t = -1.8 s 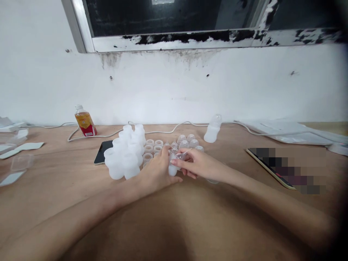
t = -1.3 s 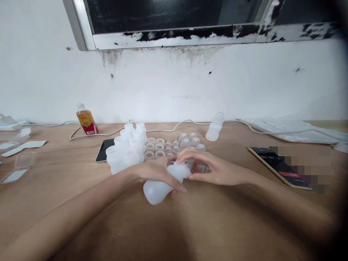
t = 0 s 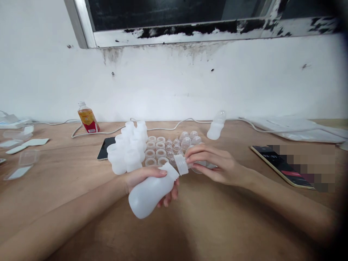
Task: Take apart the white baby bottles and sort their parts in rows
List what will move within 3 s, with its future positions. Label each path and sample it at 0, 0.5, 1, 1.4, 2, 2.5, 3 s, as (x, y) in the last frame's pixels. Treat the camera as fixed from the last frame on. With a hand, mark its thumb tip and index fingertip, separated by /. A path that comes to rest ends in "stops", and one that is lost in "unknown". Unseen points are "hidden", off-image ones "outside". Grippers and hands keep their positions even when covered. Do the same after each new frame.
white baby bottle body: (151, 193) (115, 190) (116, 172) (118, 168) stops
translucent screw ring: (181, 165) (175, 186) (174, 185) (174, 184) (169, 177) (166, 174) (164, 171)
clear silicone nipple: (189, 162) (176, 183) (175, 182) (175, 181) (173, 173) (179, 170) (177, 169)
left hand: (171, 174)/(182, 186) (122, 190)/(116, 169) (123, 172)/(114, 158) (120, 172)/(104, 152) (169, 183)/(169, 168) (167, 178)/(167, 172) (166, 177)/(166, 170)
right hand: (196, 167)/(186, 164) (180, 186)/(175, 182) (177, 186)/(173, 182) (174, 183)/(172, 179) (175, 170)/(174, 173) (179, 172)/(177, 167) (178, 172)/(173, 162)

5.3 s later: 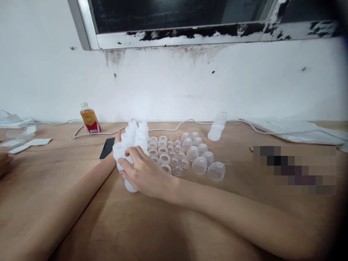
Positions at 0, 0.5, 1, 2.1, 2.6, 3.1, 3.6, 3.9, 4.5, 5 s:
white baby bottle body: (130, 178) (131, 173) (135, 170) stops
white baby bottle body: (216, 132) (216, 132) (216, 132) (189, 180) (164, 173) (166, 173) (167, 175) (179, 176) (174, 186) (146, 176)
translucent screw ring: (220, 122) (220, 122) (220, 122) (211, 173) (179, 159) (182, 161) (181, 166) (196, 170) stops
clear silicone nipple: (222, 116) (222, 116) (222, 116) (222, 172) (186, 153) (189, 154) (188, 161) (193, 164) (203, 168) (204, 168)
clear dome cap: (222, 117) (222, 117) (222, 117) (229, 172) (209, 182) (199, 168) (202, 168) stops
right hand: (125, 170)/(125, 164) (125, 166)/(127, 162) (151, 137)/(149, 124) (216, 178)/(210, 165) (203, 192)/(202, 174) (191, 172)/(190, 156) (197, 153)/(188, 147) (189, 181)/(186, 176) (231, 179)/(218, 167) (204, 172)/(198, 166)

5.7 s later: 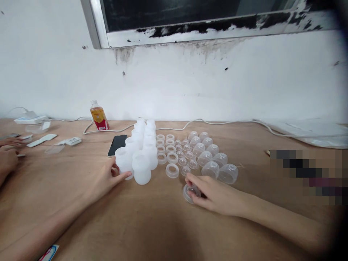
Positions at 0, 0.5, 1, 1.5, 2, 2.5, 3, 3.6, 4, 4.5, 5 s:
translucent screw ring: (190, 194) (183, 193) (175, 185) (168, 178) (162, 172) stops
clear silicone nipple: (192, 190) (189, 190) (197, 186) (201, 176) (199, 172) stops
left hand: (130, 171)/(124, 165) (187, 206)/(185, 191) (170, 196)/(174, 196) (162, 181)/(162, 182) (157, 179)/(166, 175) (159, 179)/(165, 175) (188, 210)/(185, 209) (189, 207)/(186, 206) (186, 198)/(185, 194) (183, 226)/(188, 187) (184, 224)/(189, 185)
right hand: (191, 193)/(192, 192) (182, 190)/(184, 191) (193, 188)/(194, 186) (200, 178)/(195, 169) (202, 176)/(196, 171) (199, 178)/(192, 170) (197, 184)/(193, 180) (193, 198)/(186, 193) (193, 191)/(184, 186) (200, 213)/(186, 185) (200, 219)/(185, 183)

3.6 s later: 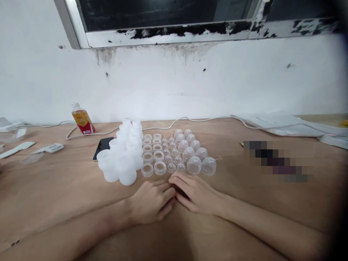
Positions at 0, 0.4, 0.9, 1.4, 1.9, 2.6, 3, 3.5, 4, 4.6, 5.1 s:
left hand: (173, 201)/(171, 201) (171, 193)/(170, 190) (167, 219)/(172, 182) (168, 217)/(173, 181) unknown
right hand: (177, 192)/(171, 189) (176, 185)/(169, 182) (183, 205)/(170, 181) (182, 211)/(169, 179) unknown

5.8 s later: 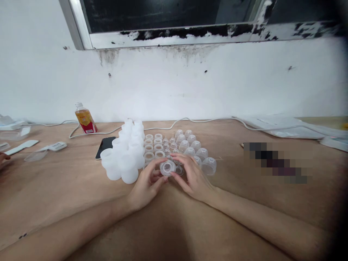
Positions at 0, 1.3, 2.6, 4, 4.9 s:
clear silicone nipple: (169, 167) (173, 173) stops
left hand: (168, 177)/(170, 161) (169, 172)/(169, 172) (166, 175)/(168, 170) (164, 177)/(165, 170) (165, 177)/(167, 172)
right hand: (174, 174)/(171, 159) (177, 171)/(169, 164) (174, 175)/(166, 168) (174, 175)/(163, 168) (176, 173)/(165, 166)

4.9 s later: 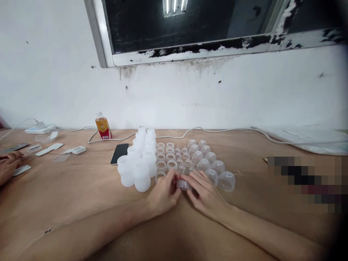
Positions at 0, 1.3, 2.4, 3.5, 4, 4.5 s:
white baby bottle body: (142, 177) (142, 177) (153, 185) (179, 187) (177, 185) (171, 193)
translucent screw ring: (183, 185) (183, 183) (171, 205) (195, 171) (190, 176) (194, 182)
clear silicone nipple: (183, 186) (183, 185) (171, 203) (204, 168) (197, 174) (202, 179)
left hand: (178, 188)/(180, 183) (182, 188)/(181, 183) (153, 190)/(151, 180) (179, 200)/(184, 175) (181, 199)/(184, 177) (176, 186)/(185, 200)
right hand: (189, 186)/(178, 177) (187, 184)/(181, 179) (178, 219)/(167, 188) (201, 174)/(200, 164) (196, 183)/(190, 169) (201, 192)/(190, 173)

